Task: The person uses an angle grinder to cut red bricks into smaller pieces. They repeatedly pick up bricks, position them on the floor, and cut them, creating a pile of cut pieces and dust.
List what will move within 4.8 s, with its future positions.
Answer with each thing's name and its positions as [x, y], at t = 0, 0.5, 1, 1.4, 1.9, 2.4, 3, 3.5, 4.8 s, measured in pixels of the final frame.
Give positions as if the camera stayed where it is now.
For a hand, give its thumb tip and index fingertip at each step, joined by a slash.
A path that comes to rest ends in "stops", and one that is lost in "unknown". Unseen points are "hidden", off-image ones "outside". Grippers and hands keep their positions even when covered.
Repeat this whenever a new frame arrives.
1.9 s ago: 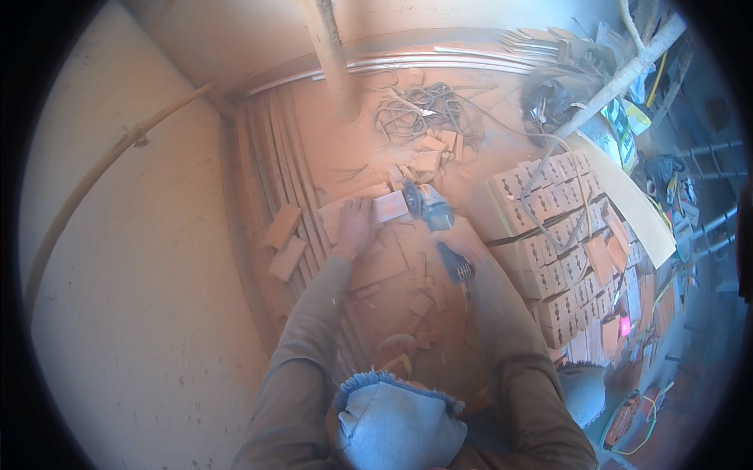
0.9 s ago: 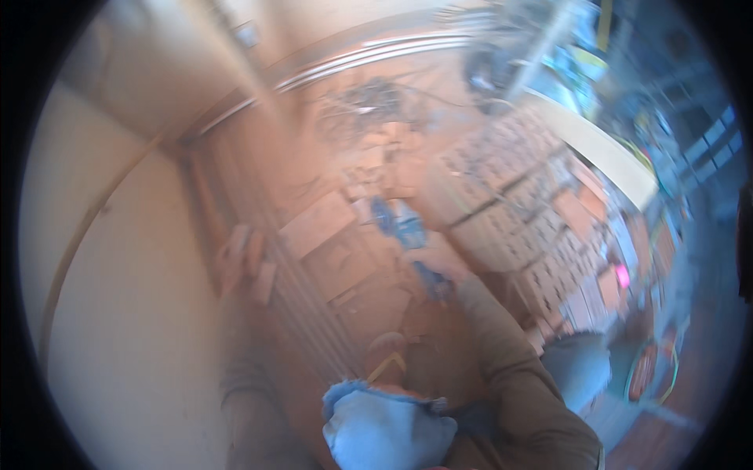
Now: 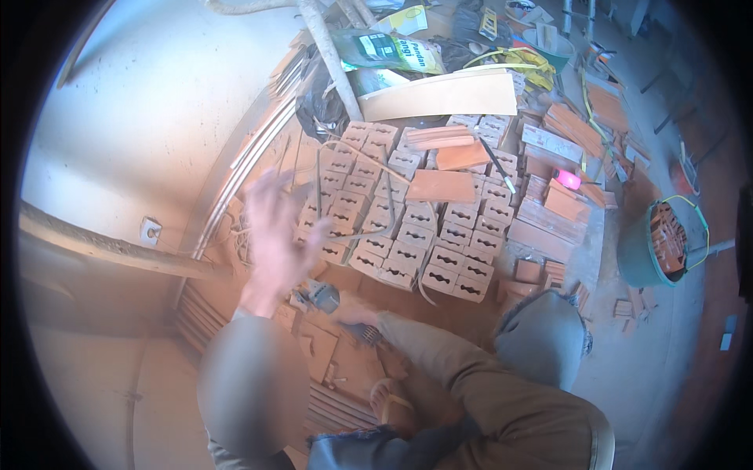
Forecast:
blue angle grinder: [333, 305] [364, 343] [338, 305] [351, 301] [356, 290] [351, 293] [353, 289] [352, 294] [356, 288]
red brick tile: [249, 378] [249, 378] [249, 378] [249, 378] [249, 378] [249, 378] [249, 378] [251, 372] [271, 338]
red brick tile: [440, 137] [435, 142] [339, 127] [214, 305] [271, 327] [265, 342] stops
left hand: [313, 217]/[301, 183] [406, 160]/[403, 151] [310, 136]/[314, 144] [208, 306]/[217, 312] [275, 331]/[269, 330] [293, 346]/[270, 341] [291, 388]/[273, 388] [269, 377]/[265, 379] [290, 347]/[269, 337]
right hand: [330, 318]/[337, 303] [332, 325]/[339, 307] [338, 316]/[347, 299] [350, 315]/[353, 307] [358, 305]/[357, 295] [355, 310]/[354, 300] [358, 304]/[357, 294] [356, 309]/[355, 299] [362, 305]/[360, 292]

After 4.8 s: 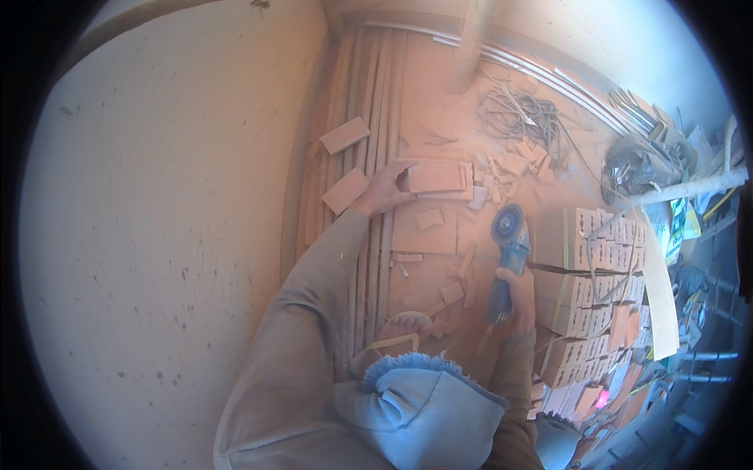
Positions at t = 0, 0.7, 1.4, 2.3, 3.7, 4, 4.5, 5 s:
blue angle grinder: [512, 258] [501, 250] [490, 222] [489, 216] [502, 249] [505, 249] [519, 253] [511, 241]
red brick tile: [433, 177] [430, 178] [437, 178] [436, 178] [385, 170] [342, 173] stops
red brick tile: [440, 184] [440, 184] [440, 184] [440, 184] [440, 184] [440, 184] [441, 179] [463, 184]
left hand: [414, 196]/[412, 164] [414, 195]/[412, 162] [424, 194]/[419, 169] [424, 196]/[422, 169] [379, 190]/[374, 165] [339, 188]/[326, 165] [423, 194]/[418, 170] [446, 195]/[442, 172]
right hand: [500, 271]/[504, 261] [491, 260]/[493, 252] [481, 232]/[485, 223] [480, 227]/[485, 218] [490, 259]/[495, 249] [493, 259]/[498, 250] [506, 262]/[509, 253] [499, 252]/[505, 244]

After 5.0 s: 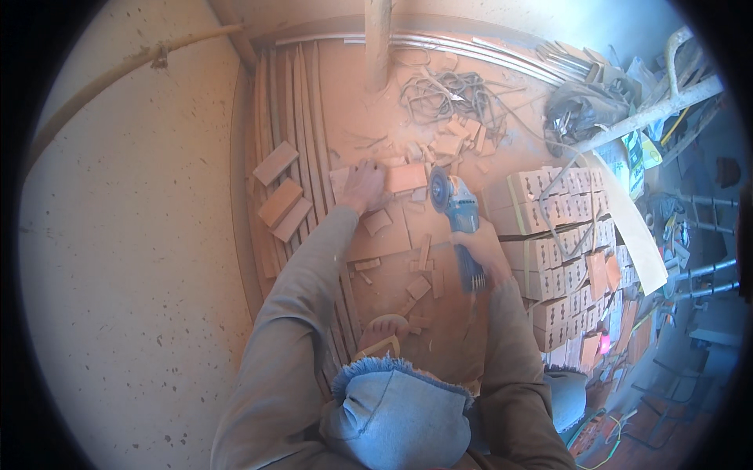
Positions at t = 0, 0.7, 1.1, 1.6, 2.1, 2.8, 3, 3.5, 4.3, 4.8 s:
blue angle grinder: [462, 222] [455, 214] [456, 212] [452, 198] [447, 184] [457, 212] [458, 218] [454, 201] [448, 185] [454, 203]
right hand: [453, 236]/[457, 226] [446, 227]/[451, 221] [447, 227]/[452, 218] [445, 211]/[447, 203] [439, 198]/[445, 192] [449, 226]/[452, 216] [449, 232]/[452, 222] [445, 216]/[448, 210] [440, 199]/[444, 193] [446, 218]/[451, 210]

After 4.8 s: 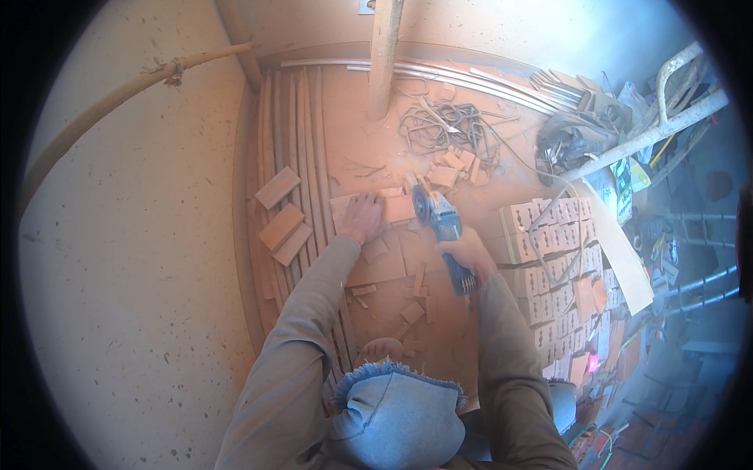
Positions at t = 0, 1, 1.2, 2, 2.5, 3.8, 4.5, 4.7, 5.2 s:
right hand: [440, 247]/[445, 238] [439, 237]/[442, 231] [438, 235]/[442, 228] [439, 239]/[443, 231] [442, 256]/[445, 245] [436, 235]/[442, 228] [442, 264]/[444, 252] [442, 251]/[443, 242] [439, 238]/[442, 228]

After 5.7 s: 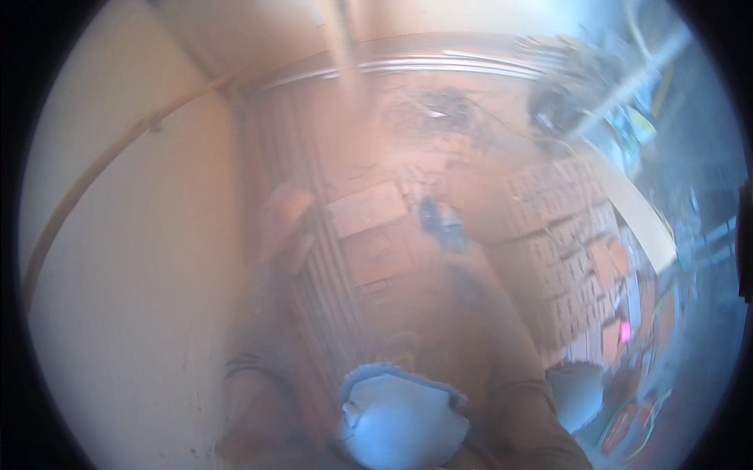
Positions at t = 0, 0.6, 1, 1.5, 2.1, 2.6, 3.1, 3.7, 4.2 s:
blue angle grinder: [453, 243] [434, 241] [425, 266] [419, 278] [448, 250] [464, 249] stops
red brick tile: [289, 208] hidden hidden hidden [275, 230] [275, 230] [275, 230] [279, 229] [371, 202]
red brick tile: [602, 263] [602, 263] [602, 263] [598, 249] [346, 118] [368, 208] [370, 207] [376, 210] [376, 210]
left hand: [308, 231]/[297, 220] [334, 180]/[323, 148] [580, 250]/[604, 236] [578, 250]/[601, 227] [352, 107]/[315, 75] [357, 199]/[354, 202] [362, 228]/[348, 204] [288, 236]/[275, 224] [369, 220]/[354, 196]
right hand: [444, 255]/[443, 240] [426, 255]/[429, 247] [424, 248]/[429, 243] [421, 243]/[425, 238] [437, 260]/[440, 253] [454, 260]/[457, 251] stops

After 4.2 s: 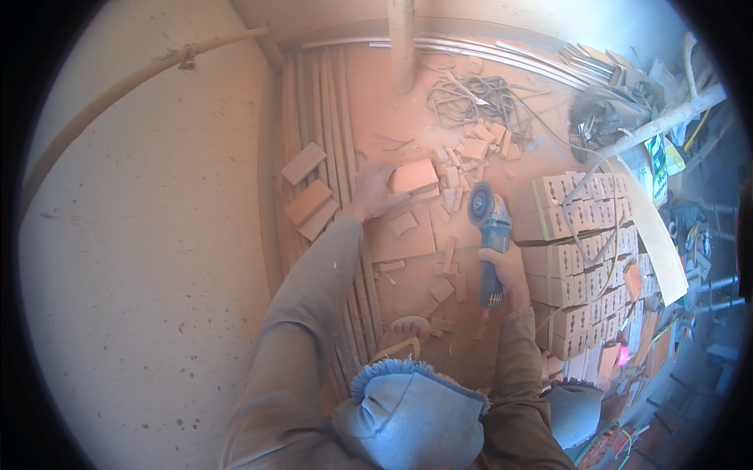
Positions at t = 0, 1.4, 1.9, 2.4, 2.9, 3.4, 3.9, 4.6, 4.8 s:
blue angle grinder: [494, 240] [489, 244] [473, 229] [471, 222] [469, 215] [464, 198] [484, 206] [476, 222] [474, 220]
red brick tile: [413, 176] [407, 180] [409, 179] [410, 179] [412, 180] [412, 181] [394, 181] [307, 182] [308, 182]
left hand: [406, 195]/[394, 167] [391, 202]/[383, 172] [396, 197]/[391, 165] [398, 197]/[392, 168] [397, 198]/[393, 172] [395, 195]/[393, 175] [385, 198]/[377, 172] [350, 194]/[338, 162] [400, 201]/[392, 171]
right hand: [482, 251]/[487, 243] [477, 256]/[482, 247] [463, 241]/[466, 232] [462, 232]/[464, 224] [461, 228]/[464, 219] [456, 210]/[460, 203] [474, 217]/[478, 205] [466, 234]/[469, 223] [464, 232]/[468, 222]

